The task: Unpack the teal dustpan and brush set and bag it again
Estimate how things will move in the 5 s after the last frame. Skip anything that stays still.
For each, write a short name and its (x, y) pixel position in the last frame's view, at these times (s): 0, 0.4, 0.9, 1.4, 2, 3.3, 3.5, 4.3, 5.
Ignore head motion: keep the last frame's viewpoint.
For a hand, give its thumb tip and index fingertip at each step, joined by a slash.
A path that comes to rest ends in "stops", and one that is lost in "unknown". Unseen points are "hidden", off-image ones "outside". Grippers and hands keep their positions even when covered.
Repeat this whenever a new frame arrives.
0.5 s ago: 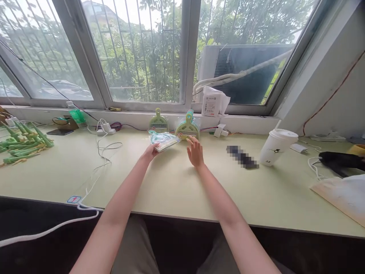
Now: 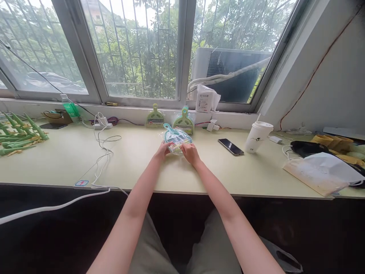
teal dustpan: (176, 139) (177, 137) (181, 143) (192, 137) (172, 139) (179, 149) (179, 149) (190, 156) (196, 157)
teal hand brush: (175, 136) (176, 135) (179, 140) (191, 135) (172, 139) (208, 154) (207, 154) (201, 155) (196, 156)
clear plastic bag: (176, 141) (177, 139) (176, 143) (138, 138) (140, 146) stops
colorful paper label: (179, 145) (181, 142) (186, 147) (196, 141) (197, 142) (222, 147) stops
left hand: (174, 142)/(171, 140) (177, 143)/(172, 137) (171, 139)/(168, 141) (144, 145)/(131, 141) (165, 137)/(166, 138) (165, 141)/(167, 145) (165, 142)/(166, 145) (184, 154)/(180, 157) (181, 153)/(184, 153)
right hand: (181, 146)/(181, 150) (186, 142)/(186, 145) (187, 145)/(190, 142) (197, 142)/(200, 141) (199, 140)/(195, 145) (207, 144)/(209, 146) (203, 147)/(208, 148) unknown

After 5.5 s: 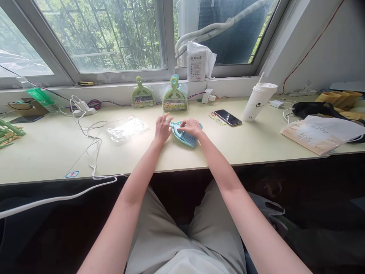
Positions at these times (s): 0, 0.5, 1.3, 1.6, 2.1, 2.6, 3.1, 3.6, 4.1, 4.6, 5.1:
teal dustpan: (185, 134) (176, 128) (162, 119) (164, 117) (172, 116) (172, 116) (178, 118) (181, 119) (179, 122) (178, 125) (174, 123)
teal hand brush: (185, 132) (176, 128) (163, 120) (165, 118) (170, 115) (170, 115) (176, 117) (179, 117) (177, 120) (175, 124) (172, 122)
clear plastic bag: (127, 129) (127, 129) (127, 129) (127, 129) (127, 129) (127, 129) (124, 130) (136, 125) (148, 120) (151, 121) (154, 113)
colorful paper label: (217, 119) (217, 119) (186, 131) (186, 109) (177, 125) (178, 120) (181, 120) (184, 120) (183, 123) (182, 127) (177, 126)
right hand: (179, 129)/(181, 128) (201, 114)/(205, 108) (184, 126)/(183, 123) (192, 106)/(188, 100) (175, 120)/(177, 111) unknown

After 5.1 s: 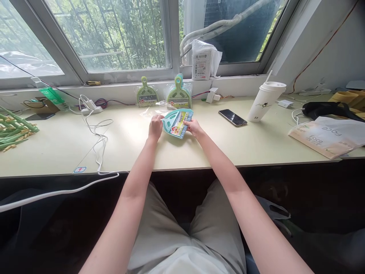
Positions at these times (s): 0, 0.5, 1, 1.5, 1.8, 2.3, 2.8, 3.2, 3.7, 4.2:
teal dustpan: (177, 123) (181, 118) (179, 112) (182, 109) (183, 107) (180, 109) (181, 110) (181, 113) (184, 109) (174, 117)
teal hand brush: (175, 121) (178, 116) (177, 111) (181, 108) (182, 105) (179, 107) (180, 109) (180, 110) (182, 108) (173, 115)
clear plastic bag: (157, 112) (161, 107) (165, 101) (170, 99) (170, 97) (172, 100) (174, 100) (175, 102) (175, 100) (166, 111)
colorful paper label: (180, 125) (183, 120) (183, 117) (185, 115) (186, 114) (186, 114) (184, 115) (184, 118) (186, 117) (180, 122)
left hand: (161, 122)/(166, 119) (165, 119)/(169, 117) (163, 110)/(162, 108) (176, 117)/(181, 117) (175, 115)/(181, 116) (177, 117)/(183, 117) (163, 111)/(164, 116) (175, 120)/(178, 119) (176, 123)/(182, 118) (177, 121)/(177, 111)
right hand: (183, 122)/(184, 119) (185, 118)/(187, 117) (185, 114)/(187, 113) (189, 113)/(190, 112) (188, 111)/(190, 111) (187, 110)/(188, 110) (186, 113)/(188, 113) (184, 115)/(186, 116) (187, 114)/(188, 114) (179, 118)/(180, 118)

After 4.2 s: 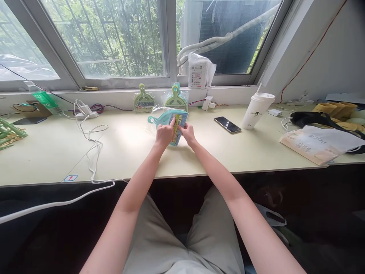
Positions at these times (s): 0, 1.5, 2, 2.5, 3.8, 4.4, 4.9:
teal dustpan: (172, 124) (170, 125) (170, 125) (180, 113) (177, 111) (179, 114) (176, 113)
teal hand brush: (170, 122) (169, 123) (168, 124) (179, 112) (176, 111) (179, 113) (175, 112)
clear plastic bag: (164, 118) (162, 122) (163, 122) (173, 108) (178, 115) (179, 117) (176, 117)
colorful paper label: (177, 129) (176, 130) (176, 128) (184, 120) (181, 120) (183, 122) (180, 122)
left hand: (174, 128)/(174, 118) (173, 127)/(175, 121) (172, 121)/(176, 114) (176, 113)/(166, 103) unknown
right hand: (176, 125)/(177, 125) (175, 126)/(176, 126) (175, 124)/(176, 125) (185, 116)/(184, 118) (182, 116)/(182, 116) (185, 120)/(186, 118) (183, 120)/(183, 120)

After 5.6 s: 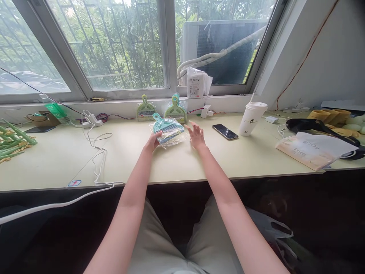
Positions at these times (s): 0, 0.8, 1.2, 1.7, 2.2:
teal dustpan: (168, 129) (170, 136) (173, 134) (173, 132) (182, 125)
teal hand brush: (167, 129) (170, 135) (173, 132) (173, 131) (182, 124)
clear plastic bag: (169, 133) (170, 138) (173, 136) (174, 134) (182, 127)
colorful paper label: (171, 138) (172, 141) (175, 139) (175, 140) (181, 133)
left hand: (163, 133)/(162, 131) (164, 140)/(167, 137) (168, 136)/(171, 138) (167, 142)/(170, 135) (173, 138)/(167, 126)
right hand: (192, 137)/(185, 127) (181, 138)/(178, 140) (184, 136)/(182, 138) (183, 134)/(186, 131) (187, 132)/(192, 130)

